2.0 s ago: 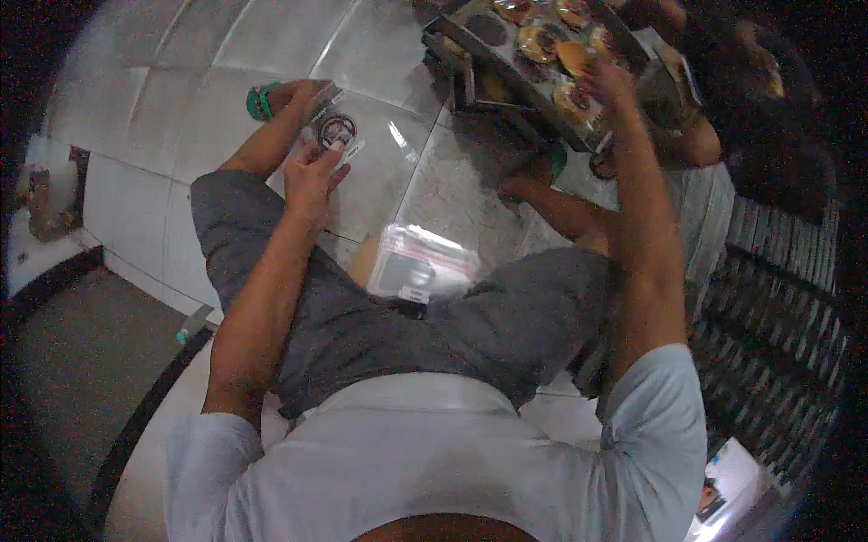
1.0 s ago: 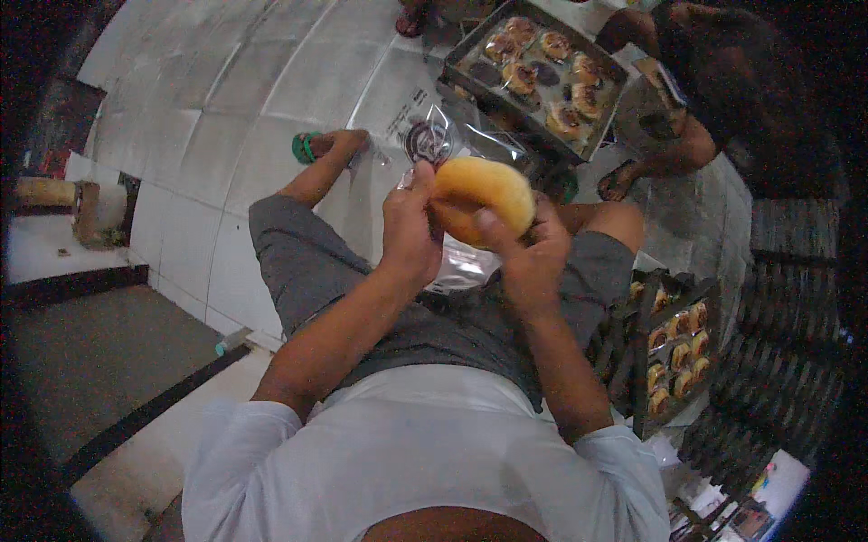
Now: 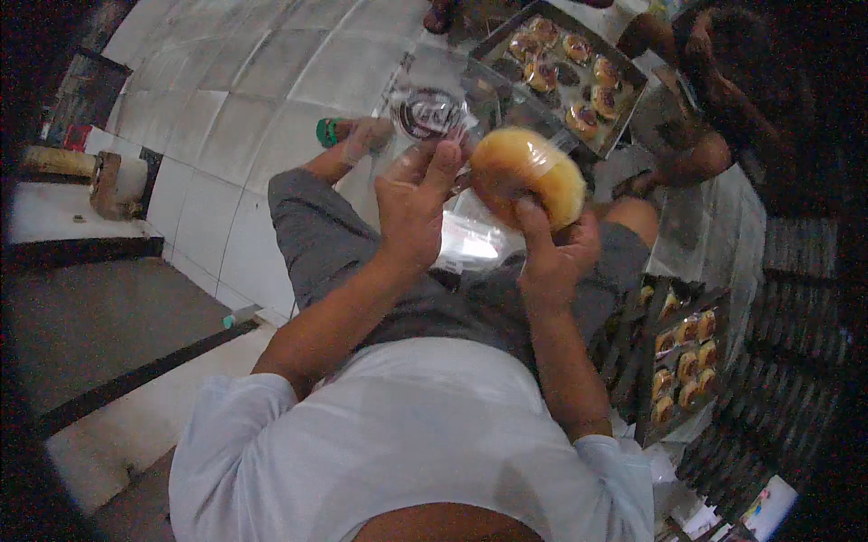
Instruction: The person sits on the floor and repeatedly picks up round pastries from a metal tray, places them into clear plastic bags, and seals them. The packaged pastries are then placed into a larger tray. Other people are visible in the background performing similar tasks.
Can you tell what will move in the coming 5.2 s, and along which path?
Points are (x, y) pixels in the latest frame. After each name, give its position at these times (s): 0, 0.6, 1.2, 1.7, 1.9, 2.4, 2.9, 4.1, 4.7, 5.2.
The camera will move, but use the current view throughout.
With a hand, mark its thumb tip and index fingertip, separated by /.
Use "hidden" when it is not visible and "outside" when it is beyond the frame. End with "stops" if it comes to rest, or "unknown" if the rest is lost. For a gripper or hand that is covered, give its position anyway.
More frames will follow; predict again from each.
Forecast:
round golden pastry: (526, 179) (501, 186) (414, 191) (414, 188) (411, 188) (403, 178) (410, 181) (504, 207) (518, 202) (525, 186)
clear printed plastic bag: (431, 115) (419, 146) (413, 184) (414, 178) (417, 168) (404, 174) (412, 177) (494, 223) (515, 209) (518, 209)
metal baking tray: (559, 77) (559, 77) (559, 77) (552, 79) (562, 73) (700, 261) (688, 359) (699, 360) stops
left hand: (447, 142)/(460, 137) (427, 187)/(451, 174) (381, 171)/(418, 170) (384, 168)/(419, 168) (382, 169)/(417, 168) (375, 153)/(414, 157) (387, 149)/(424, 160) (437, 183)/(491, 216) (456, 146)/(545, 172) (463, 136)/(553, 164)
right hand: (527, 193)/(543, 166) (485, 216)/(497, 178) (428, 191)/(435, 191) (552, 114)/(538, 124) (593, 129)/(577, 131) (701, 391)/(700, 381) (691, 435)/(685, 426) (516, 220)/(525, 209) (454, 295)/(467, 272) (548, 314)/(556, 292)

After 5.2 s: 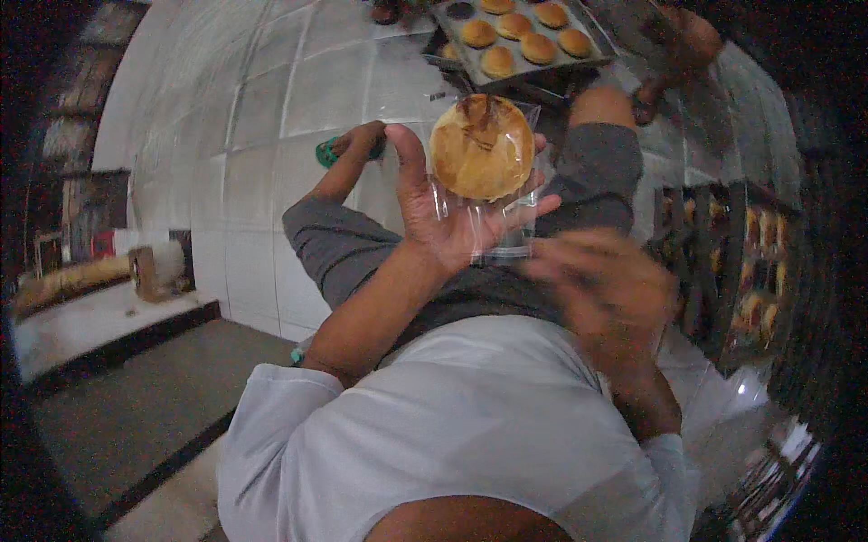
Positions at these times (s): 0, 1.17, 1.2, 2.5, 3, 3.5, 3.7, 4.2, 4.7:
round golden pastry: (481, 148) (577, 243) (577, 242) (631, 258) (763, 226) hidden hidden hidden hidden
clear printed plastic bag: (483, 173) (581, 229) (581, 228) (628, 253) (763, 226) hidden hidden hidden hidden
round golden pastry: (498, 61) (498, 61) (498, 61) (498, 61) (498, 61) (498, 61) (498, 61) (513, 74) (439, 145)
clear printed plastic bag: hidden hidden hidden hidden hidden (430, 162) (356, 123) (399, 133) (422, 121)
left hand: (396, 127)/(505, 113) (541, 193)/(540, 192) (541, 186)/(539, 185) (493, 211)/(485, 205) (440, 229)/(446, 210) (456, 178)/(473, 183) (364, 137)/(363, 131) (389, 127)/(392, 146) (388, 125)/(422, 133)
right hand: (549, 274)/(549, 249) (619, 228)/(621, 225) (623, 221)/(624, 219) (618, 276)/(621, 243) (752, 209)/(760, 206) (450, 154)/(452, 157) (446, 96)/(455, 100) (507, 68)/(513, 60) (436, 162)/(459, 118)

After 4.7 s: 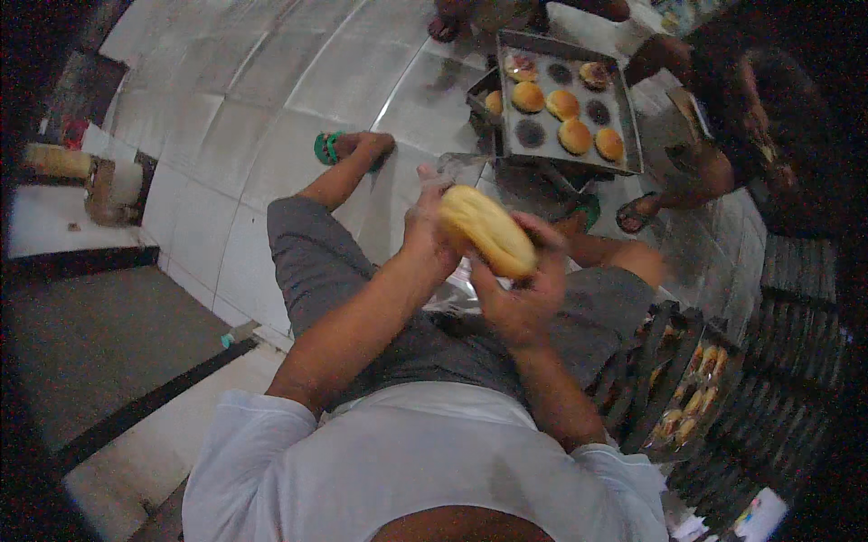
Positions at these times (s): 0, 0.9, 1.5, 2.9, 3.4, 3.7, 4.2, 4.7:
round golden pastry: (487, 232) (456, 277) (494, 268) (556, 325) (556, 337) (560, 323) (530, 353) (597, 261)
clear printed plastic bag: (458, 179) (460, 242) (472, 282) (562, 313) (561, 319) (565, 301) (530, 350) (593, 254)
left hand: (424, 169)/(452, 190) (442, 283)/(465, 259) (433, 245)/(483, 259) (551, 306)/(543, 286) (574, 285)/(567, 279) (566, 268)/(559, 279) (500, 353)/(487, 350) (484, 298)/(486, 281)
right hand: (485, 256)/(524, 222) (487, 288)/(499, 255) (505, 326)/(512, 317) (614, 344)/(614, 332) (612, 323)/(596, 319) (622, 314)/(610, 313) (552, 385)/(551, 386) (590, 284)/(624, 266)

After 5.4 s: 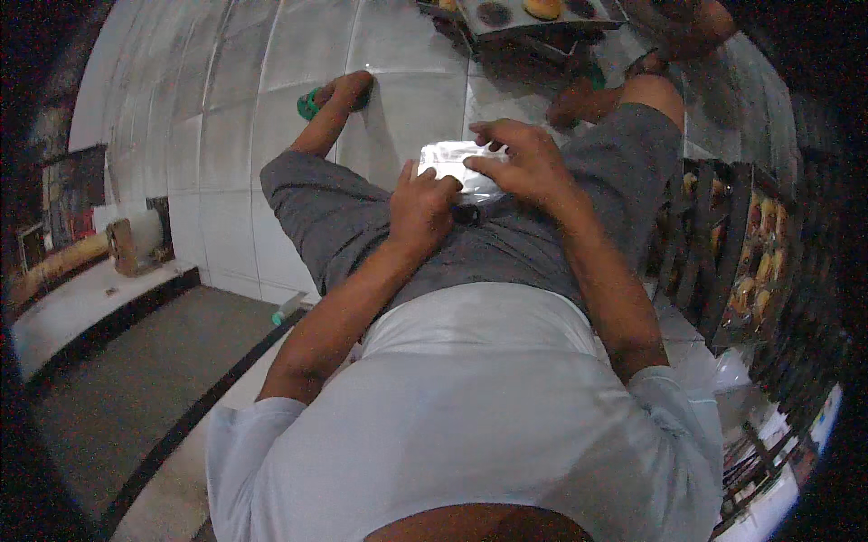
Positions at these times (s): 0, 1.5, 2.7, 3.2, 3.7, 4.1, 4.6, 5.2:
round golden pastry: (541, 7) (539, 3) (406, 143) (475, 148) (458, 106) (452, 109) (643, 198) (600, 183)
clear printed plastic bag: (457, 168) (423, 101) (401, 131) (467, 158) (465, 137) (459, 123) (642, 180) (595, 162)
left hand: (450, 199)/(453, 193) (408, 79)/(410, 100) (351, 130)/(410, 110) (441, 164)/(448, 202) (370, 71)/(465, 45) (353, 86)/(455, 54) (478, 131)/(576, 147) (569, 112)/(561, 127)
right hand: (471, 173)/(478, 144) outside (426, 189)/(425, 146) (488, 105)/(493, 99) (532, 203)/(533, 195) (439, 245)/(446, 227) (626, 241)/(649, 189) (657, 153)/(649, 161)

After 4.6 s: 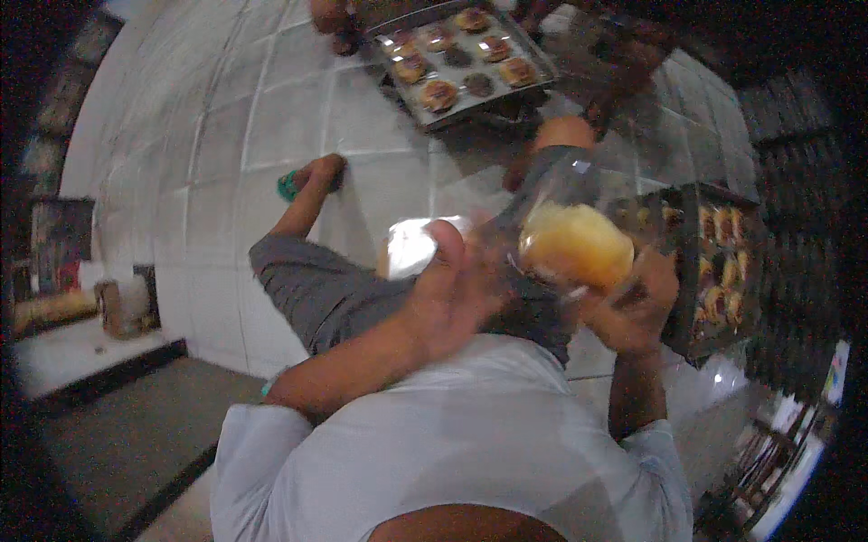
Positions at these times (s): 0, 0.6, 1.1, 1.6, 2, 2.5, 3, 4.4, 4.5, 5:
round golden pastry: (515, 70) (515, 70) (515, 70) (515, 70) (515, 70) (515, 70) (580, 65) (735, 346) stops
clear printed plastic bag: (515, 70) (515, 70) (515, 70) (515, 70) (515, 70) (515, 70) (580, 65) (735, 346) stops
round golden pastry: (576, 248) (548, 240) (534, 277) (512, 232) (504, 51) (488, 74) (556, 81) (729, 313) stops
clear printed plastic bag: (576, 233) (545, 222) (532, 276) (510, 229) (504, 51) (488, 74) (556, 81) (729, 313) stops
metal baking tray: (458, 60) (458, 60) (458, 60) (458, 60) (458, 60) (462, 53) (484, 54) (737, 278) stops
clear printed plastic bag: hidden hidden hidden hidden hidden hidden hidden (411, 243) (406, 247) (357, 181)
left hand: (432, 217)/(517, 216) (513, 184)/(509, 197) (491, 277)/(481, 276) (465, 235)/(464, 234) (413, 260)/(416, 247) (432, 265)/(430, 247) (409, 265)/(411, 251) (405, 273)/(397, 266) (399, 303)/(386, 294) (356, 203)/(357, 197)
right hand: (562, 287)/(578, 240) (597, 203)/(592, 212) (565, 302)/(565, 301) (505, 257)/(526, 219) (505, 80)/(514, 50) (455, 104)/(452, 113) (569, 160)/(560, 163) (420, 278)/(418, 259) (417, 264)/(413, 249) (590, 277)/(582, 280)

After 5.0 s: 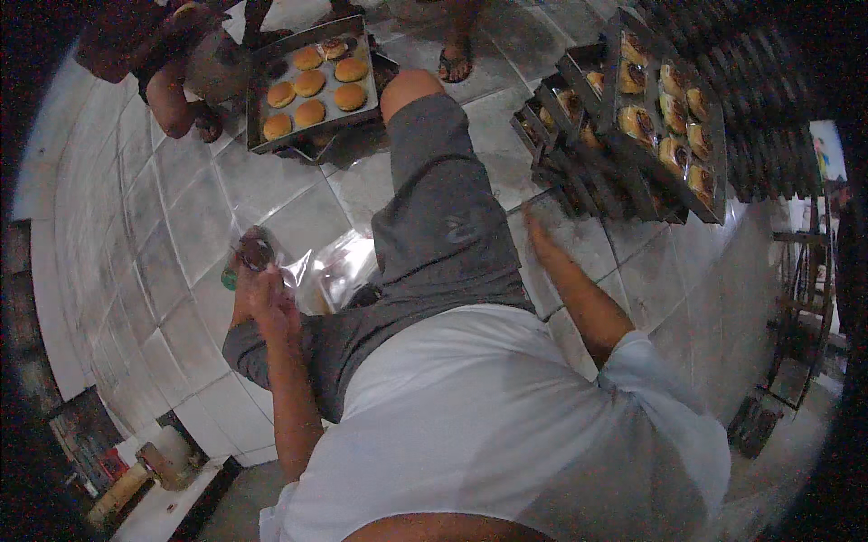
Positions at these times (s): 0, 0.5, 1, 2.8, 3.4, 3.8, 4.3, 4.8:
round golden pastry: (350, 96) (350, 96) (350, 96) (306, 284) (322, 235) (307, 217) (322, 216) (443, 220)
clear printed plastic bag: (260, 252) (291, 260) (269, 242) (276, 272) (320, 263) (296, 254) (312, 246) (434, 200)
left hand: (270, 271)/(269, 265) (291, 272)/(295, 273) (270, 258)/(276, 255) (257, 299)/(284, 259) (284, 265)/(333, 244) (229, 262)/(301, 194) (257, 244)/(317, 194) (387, 185)/(390, 186)
right hand: (519, 202)/(517, 208) (526, 246)/(531, 245) (340, 70)/(342, 69) (310, 292)/(282, 256) (314, 254)/(318, 246) (337, 334)/(326, 315) (390, 306)/(357, 264) (462, 164)/(461, 159)

